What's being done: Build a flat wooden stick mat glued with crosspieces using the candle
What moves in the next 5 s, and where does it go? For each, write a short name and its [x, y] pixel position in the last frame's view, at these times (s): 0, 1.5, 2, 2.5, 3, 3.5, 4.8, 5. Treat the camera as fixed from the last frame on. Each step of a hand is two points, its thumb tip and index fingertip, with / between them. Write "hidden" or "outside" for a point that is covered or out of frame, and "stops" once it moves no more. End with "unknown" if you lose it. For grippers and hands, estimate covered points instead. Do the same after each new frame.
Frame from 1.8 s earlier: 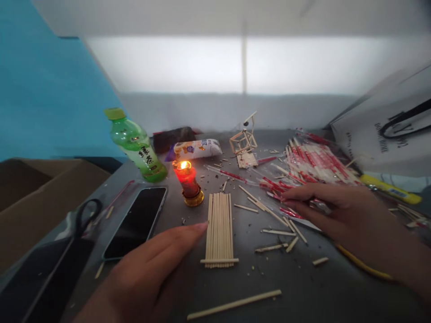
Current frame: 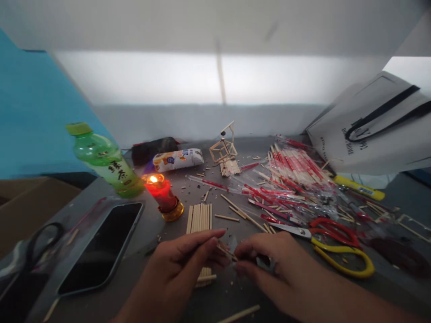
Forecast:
short wooden stick with dark glue marks: [228, 253] hidden [225, 258] [204, 229] [179, 229] [186, 228] [190, 229] [190, 229]
gray glue stick stub: hidden hidden hidden hidden [185, 174] [157, 170] [156, 176] [155, 175]
right hand: [241, 270]/[233, 273] [314, 189]/[309, 188] [307, 193]/[309, 193] [300, 165]/[298, 157] [188, 178]/[199, 188] [163, 163]/[169, 165] [166, 170]/[168, 170] [165, 171]/[167, 170]

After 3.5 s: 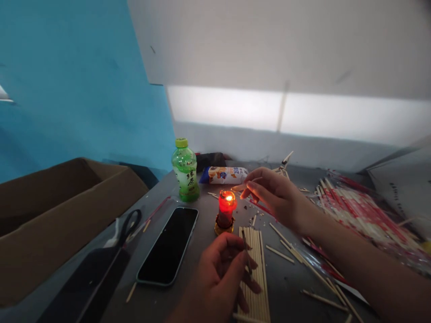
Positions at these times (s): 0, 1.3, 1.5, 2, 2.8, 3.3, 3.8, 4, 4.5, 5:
left hand: [251, 250]/[248, 252] [256, 255]/[249, 259] stops
right hand: [247, 184]/[247, 186] [245, 190]/[244, 189] stops

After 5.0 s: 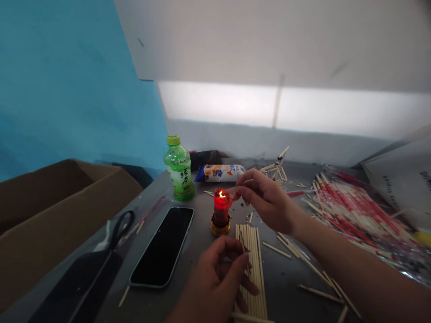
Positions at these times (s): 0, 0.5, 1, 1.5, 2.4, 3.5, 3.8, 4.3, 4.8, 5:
short wooden stick with dark glue marks: [244, 250] [244, 251] [257, 262] [263, 272] [264, 264] [260, 275] [261, 269] [264, 262] [267, 269] [271, 270]
gray glue stick stub: [230, 191] [230, 191] [279, 242] [275, 253] [276, 268] [280, 298] [284, 285] [286, 277] [287, 276] [292, 271]
left hand: [251, 252]/[246, 255] [254, 252]/[246, 255] [266, 269]/[256, 267] [275, 281]/[264, 274] [273, 298]/[263, 249] [264, 268]/[265, 284] [264, 261]/[273, 277] [268, 271]/[268, 269] [262, 265]/[267, 280] [273, 279]/[272, 290]
right hand: [238, 190]/[238, 189] [240, 189]/[240, 188] [297, 249]/[290, 243] [293, 266]/[285, 264] [294, 282]/[286, 286] [309, 316]/[297, 315] [304, 294]/[293, 297] [302, 273]/[296, 283] [304, 270]/[294, 277] [308, 267]/[300, 270]

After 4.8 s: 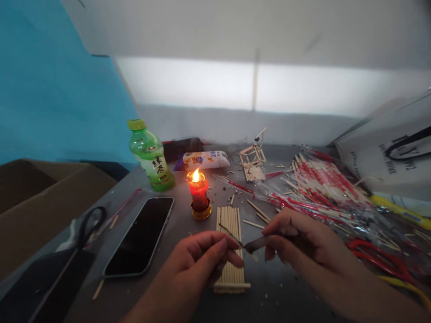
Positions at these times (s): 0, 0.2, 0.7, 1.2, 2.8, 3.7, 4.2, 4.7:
short wooden stick with dark glue marks: [238, 242] [242, 242] [243, 232] [238, 236] [231, 244] [232, 254] [234, 245] [231, 249]
gray glue stick stub: [256, 245] [260, 240] [261, 232] [255, 239] hidden hidden hidden hidden
left hand: [234, 239]/[240, 252] [243, 249]/[244, 259] [239, 241]/[238, 253] [240, 248]/[243, 249] [239, 245]/[233, 259] [206, 262]/[219, 277] unknown
right hand: [270, 238]/[263, 245] [274, 234]/[268, 238] [278, 230]/[271, 229] [272, 236]/[264, 239] [343, 222]/[336, 220] [247, 259]/[239, 262] [256, 248]/[249, 250] [252, 249]/[245, 250]

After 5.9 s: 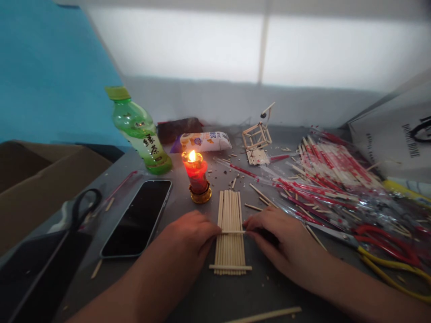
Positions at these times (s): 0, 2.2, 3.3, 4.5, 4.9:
left hand: [213, 235]/[229, 242] [204, 241]/[226, 250] [208, 240]/[229, 252] [206, 248]/[230, 248] [210, 238]/[231, 237]
right hand: [254, 234]/[244, 234] [256, 242]/[242, 237] [248, 247]/[232, 244] [252, 249]/[232, 244] [260, 240]/[235, 231]

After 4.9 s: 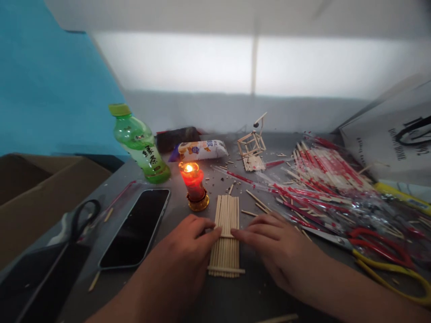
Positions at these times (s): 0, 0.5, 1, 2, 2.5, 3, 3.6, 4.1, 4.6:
short pale wooden stick: hidden [288, 242] [288, 242] [288, 242] [288, 242] [288, 242] [288, 242] [288, 239] [304, 228]
left hand: [206, 245]/[227, 244] [217, 241]/[234, 240] [256, 225]/[262, 243] [297, 258]/[273, 253] [313, 307]/[284, 284] [285, 244]/[281, 228] [285, 252]/[279, 260] outside outside
right hand: [255, 245]/[231, 237] [277, 226]/[277, 225] [290, 244]/[269, 236] [298, 273]/[281, 256] [310, 303]/[314, 321] [313, 238]/[315, 236] [306, 234]/[301, 240] [304, 239]/[304, 248] [312, 231]/[296, 218]

